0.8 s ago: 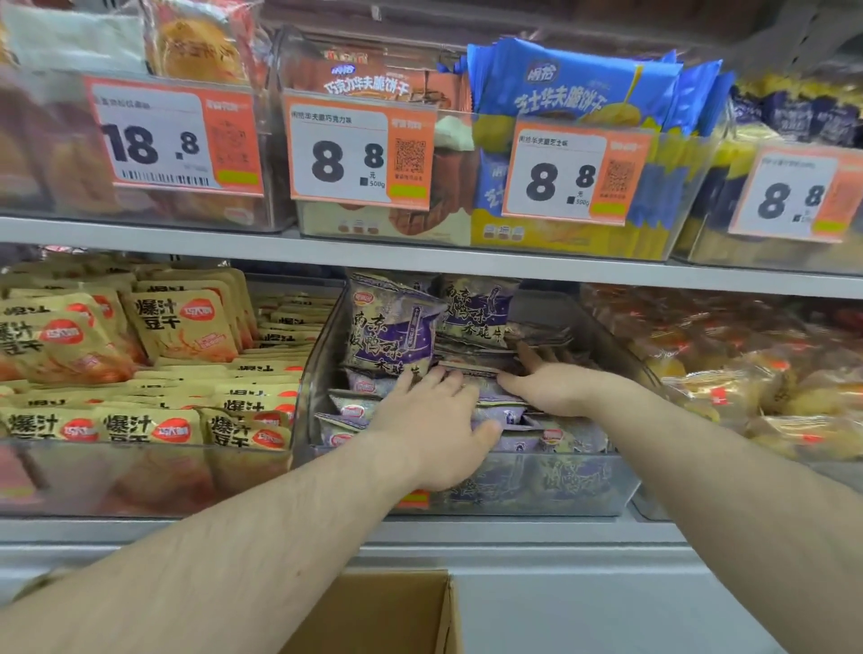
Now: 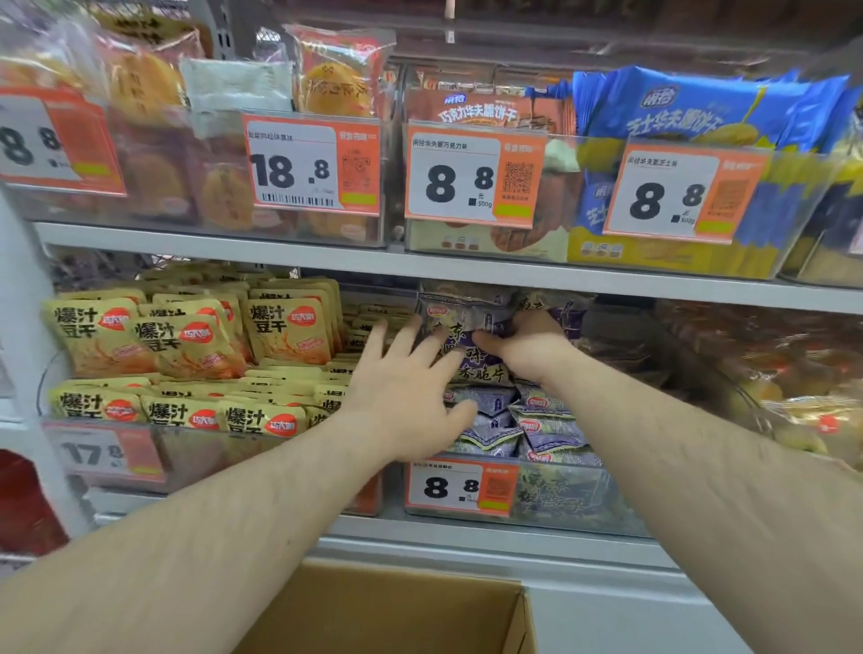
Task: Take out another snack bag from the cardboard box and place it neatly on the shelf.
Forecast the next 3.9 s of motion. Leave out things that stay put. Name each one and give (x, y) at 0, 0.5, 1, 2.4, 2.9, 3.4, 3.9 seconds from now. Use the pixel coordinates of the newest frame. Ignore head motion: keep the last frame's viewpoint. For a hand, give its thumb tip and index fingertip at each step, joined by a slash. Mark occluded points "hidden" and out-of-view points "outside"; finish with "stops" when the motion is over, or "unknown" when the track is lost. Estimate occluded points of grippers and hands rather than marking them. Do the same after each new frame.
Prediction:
purple and silver snack bag: (472, 351) (464, 358) (478, 366) (509, 377) (482, 376) (481, 347) (469, 337)
left hand: (474, 395)/(464, 342) (485, 397)/(466, 329) (514, 401)/(498, 344) (462, 295)/(469, 329) (455, 382)/(436, 343) (448, 343)/(419, 312) (450, 340)/(441, 309)
right hand: (468, 331)/(492, 346) (478, 380)/(466, 328) (544, 368)/(525, 310) (523, 357)/(513, 389) (470, 359)/(503, 366) (458, 349)/(485, 327) (465, 333)/(501, 330)

